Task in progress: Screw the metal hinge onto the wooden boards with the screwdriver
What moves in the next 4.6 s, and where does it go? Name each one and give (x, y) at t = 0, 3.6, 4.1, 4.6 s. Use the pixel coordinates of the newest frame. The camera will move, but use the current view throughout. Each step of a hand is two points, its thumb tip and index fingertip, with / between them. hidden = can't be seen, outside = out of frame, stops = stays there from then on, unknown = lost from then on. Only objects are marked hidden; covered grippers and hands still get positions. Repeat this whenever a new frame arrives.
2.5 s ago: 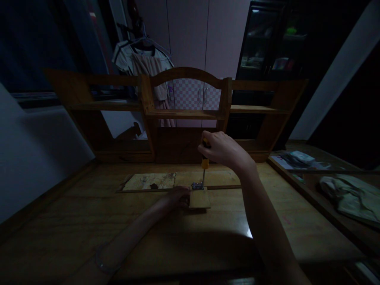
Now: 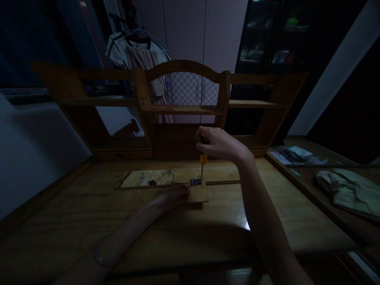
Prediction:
right hand: (199, 144)/(199, 141) (205, 140)/(205, 136) stops

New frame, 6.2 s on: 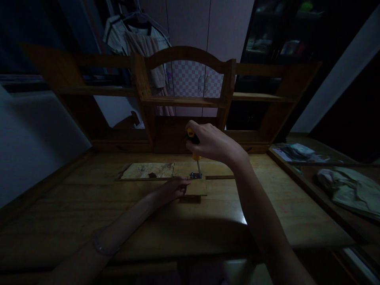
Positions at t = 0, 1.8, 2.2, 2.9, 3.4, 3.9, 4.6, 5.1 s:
yellow and black screwdriver: (196, 154) (212, 163) (213, 137) (227, 151) (217, 163) (209, 172) stops
left hand: (192, 182)/(195, 181) (192, 184)/(192, 182) (193, 182)/(192, 187) (181, 174)/(189, 169) (188, 187)/(199, 172) (188, 187)/(196, 177) (188, 187)/(197, 182) (189, 186)/(195, 183)
right hand: (190, 142)/(191, 135) (210, 150)/(215, 149) (221, 121)/(223, 113) (225, 160)/(223, 155) (211, 167)/(212, 171) (206, 177)/(202, 174) (206, 178)/(201, 171) (206, 179)/(202, 177)

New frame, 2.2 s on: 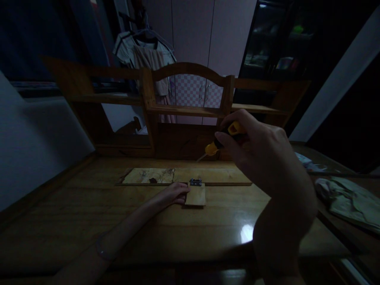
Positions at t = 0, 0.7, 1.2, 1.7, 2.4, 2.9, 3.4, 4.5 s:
yellow and black screwdriver: (214, 147) (226, 159) (217, 170) (209, 178) (208, 180) (208, 180) hidden (211, 177)
left hand: (193, 189)/(192, 193) (182, 180)/(189, 175) (188, 194)/(199, 179) (188, 193)/(196, 183) (188, 193)/(196, 188) (189, 192)/(195, 189) (187, 192)/(196, 184) (188, 194)/(197, 183)
right hand: (221, 134)/(222, 127) (224, 168)/(222, 162) (211, 173)/(211, 178) (206, 183)/(202, 181) (206, 184)/(201, 178) (206, 185)/(202, 183) unknown

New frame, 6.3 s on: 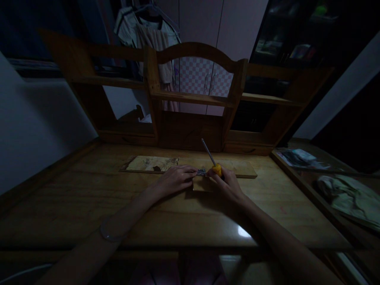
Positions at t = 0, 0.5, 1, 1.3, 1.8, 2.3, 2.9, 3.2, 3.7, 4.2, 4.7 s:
yellow and black screwdriver: (217, 168) (215, 168) (215, 168) (218, 166) (214, 168) (214, 168) (214, 168) (216, 167) (218, 165) (223, 162) (211, 172)
right hand: (212, 172)/(210, 174) (211, 173)/(210, 175) (211, 173)/(210, 175) (214, 170)/(212, 172) (210, 172)/(209, 173) (210, 172)/(209, 173) (210, 172)/(210, 173) (212, 170)/(211, 172) (214, 168)/(213, 170) (217, 166)/(218, 167) (213, 181)/(205, 170)

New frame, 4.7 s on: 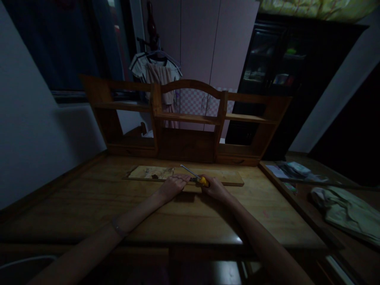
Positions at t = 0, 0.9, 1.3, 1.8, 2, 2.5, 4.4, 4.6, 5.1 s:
yellow and black screwdriver: (202, 180) (200, 182) (202, 178) (204, 173) (205, 171) (204, 175) (207, 176) (210, 172) (270, 189)
small wooden board with metal hinge: (192, 188) (193, 186) (193, 180) (194, 170) (194, 170) (193, 175) (192, 189) stops
left hand: (183, 183)/(191, 179) (183, 182)/(189, 180) (186, 183)/(189, 180) (189, 173)/(187, 174) (188, 173)/(188, 172) (185, 182)/(186, 179) (184, 184)/(188, 170) (183, 183)/(186, 168) (196, 183)/(198, 167)

